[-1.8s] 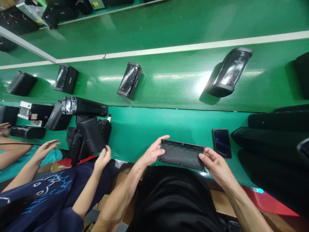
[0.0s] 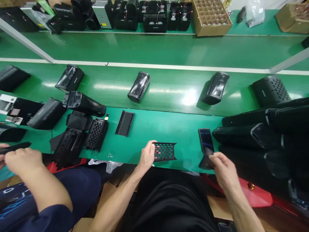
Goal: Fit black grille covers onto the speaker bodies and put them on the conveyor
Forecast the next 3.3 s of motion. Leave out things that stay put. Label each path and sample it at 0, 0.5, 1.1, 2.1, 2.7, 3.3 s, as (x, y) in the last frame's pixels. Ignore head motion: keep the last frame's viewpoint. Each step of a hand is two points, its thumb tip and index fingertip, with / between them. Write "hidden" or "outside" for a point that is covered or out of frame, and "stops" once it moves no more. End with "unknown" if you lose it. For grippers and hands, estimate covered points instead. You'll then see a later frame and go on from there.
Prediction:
black perforated grille cover: (164, 152) (183, 152) (179, 156) (181, 152) stops
black mesh fabric liner: (207, 160) (184, 154) (179, 156) (181, 152) (181, 151) (181, 149)
left hand: (156, 144)/(157, 143) (166, 141)/(167, 143) (168, 146)/(166, 142) (169, 142)/(166, 141) (168, 148)/(167, 140) (167, 148)/(167, 138)
right hand: (207, 153)/(211, 161) (201, 148)/(205, 146) (196, 151)/(199, 154) (197, 147)/(199, 155) (197, 148)/(196, 151) (197, 145)/(196, 148)

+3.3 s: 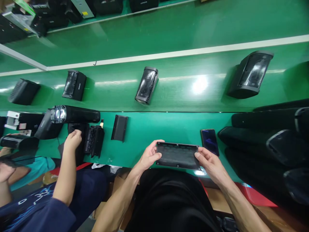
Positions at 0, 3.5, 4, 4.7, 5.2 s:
black perforated grille cover: (177, 156) (147, 148) (163, 140) (161, 142) (165, 146)
black mesh fabric liner: (177, 156) (147, 148) (163, 140) (162, 142) hidden
black speaker body: (251, 75) (181, 133) (170, 158) (199, 147) (170, 157)
left hand: (162, 155)/(164, 143) (134, 143)/(155, 140) (155, 139)/(171, 135) (152, 140)/(170, 134) (162, 145)/(172, 131)
right hand: (195, 153)/(195, 154) (180, 133)/(192, 115) (177, 136)/(188, 114) (212, 129)/(208, 127) (177, 137)/(188, 117)

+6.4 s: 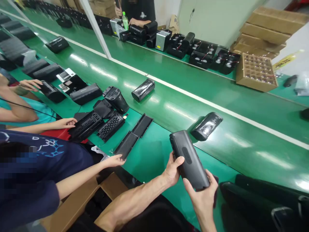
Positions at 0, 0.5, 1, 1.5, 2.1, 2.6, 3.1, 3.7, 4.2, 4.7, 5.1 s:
black perforated grille cover: hidden hidden hidden hidden hidden hidden hidden hidden hidden (193, 195) (192, 186)
black speaker body: (189, 160) (196, 183) (204, 186) (218, 189) (228, 202) (208, 194) (214, 193) (211, 192) (209, 189) (193, 190) (191, 186)
left hand: (181, 158)/(181, 152) (172, 171)/(173, 148) (168, 171)/(167, 150) (168, 170)/(173, 160) (163, 199)/(164, 168) (164, 182)/(161, 167) (164, 197)/(162, 167) (165, 204)/(165, 172) (160, 191)/(163, 171) unknown
right hand: (188, 180)/(209, 170) (200, 203)/(201, 185) (205, 192)/(208, 178) (183, 199)/(197, 168) (194, 229)/(198, 203) (193, 206)/(190, 194) (193, 219)/(197, 195) (191, 224)/(198, 203) (191, 220)/(195, 200) (189, 196)/(187, 194) (187, 194)/(184, 193)

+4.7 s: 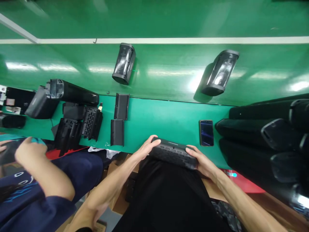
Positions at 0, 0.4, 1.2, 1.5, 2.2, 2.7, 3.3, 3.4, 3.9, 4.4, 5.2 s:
black perforated grille cover: (174, 158) (172, 152) (190, 63) (195, 61) (233, 56) stops
black speaker body: (174, 153) (172, 151) (188, 65) (193, 63) (230, 57) stops
black perforated grille cover: (121, 106) (121, 106) (121, 106) (123, 110) (168, 125) (174, 143) stops
right hand: (186, 149)/(186, 147) (185, 148)/(184, 147) (195, 76)/(193, 79) (198, 78)/(196, 83) (183, 128)/(179, 128) (192, 138)/(186, 138) (190, 141)/(185, 138) (190, 141)/(186, 139) (190, 141)/(185, 139) (189, 140)/(184, 139) (190, 140)/(186, 138)

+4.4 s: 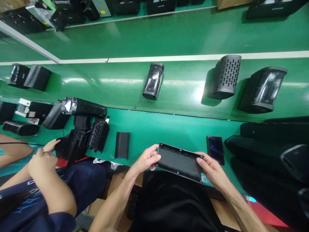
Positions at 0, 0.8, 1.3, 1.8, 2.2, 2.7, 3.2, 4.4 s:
black perforated grille cover: (179, 162) (180, 163) (180, 161) (174, 148) (159, 135) (140, 139) (142, 151) (150, 154)
black speaker body: (262, 90) (262, 90) (262, 90) (262, 90) (281, 82) (286, 82) (205, 129) (188, 139)
left hand: (161, 156)/(163, 151) (161, 160)/(163, 150) (161, 155)/(164, 150) (158, 162)/(163, 131) (145, 145)/(155, 121) (127, 143)/(143, 126) (129, 147)/(151, 135) (138, 143)/(161, 137)
right hand: (197, 158)/(191, 156) (199, 159)/(194, 155) (196, 156)/(192, 153) (196, 146)/(190, 145) (255, 89)/(287, 83) (289, 65)/outside (212, 130)/(214, 120) (186, 142)/(196, 128)

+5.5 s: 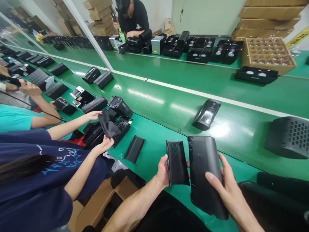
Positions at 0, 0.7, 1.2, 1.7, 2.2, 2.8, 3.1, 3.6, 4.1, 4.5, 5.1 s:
black perforated grille cover: (177, 163) (179, 163) (177, 163) (172, 164) (171, 166) (172, 167) (171, 168) (172, 168) (173, 166) (174, 167) (178, 165)
black speaker body: (207, 175) (200, 171) (219, 182) (215, 185) (212, 187) (211, 187) (210, 188) (210, 187) (212, 186) (210, 186) (215, 184)
left hand: (167, 153)/(186, 160) (171, 154)/(187, 158) (168, 153)/(183, 157) (168, 155)/(172, 157) (170, 156)/(170, 156) (170, 157)/(171, 157) (171, 165)/(171, 159) (171, 164)/(171, 159) (162, 148)/(174, 157) (165, 150)/(179, 159) (167, 150)/(182, 161)
right hand: (208, 168)/(219, 154) (200, 168)/(214, 152) (231, 182)/(224, 179) unknown

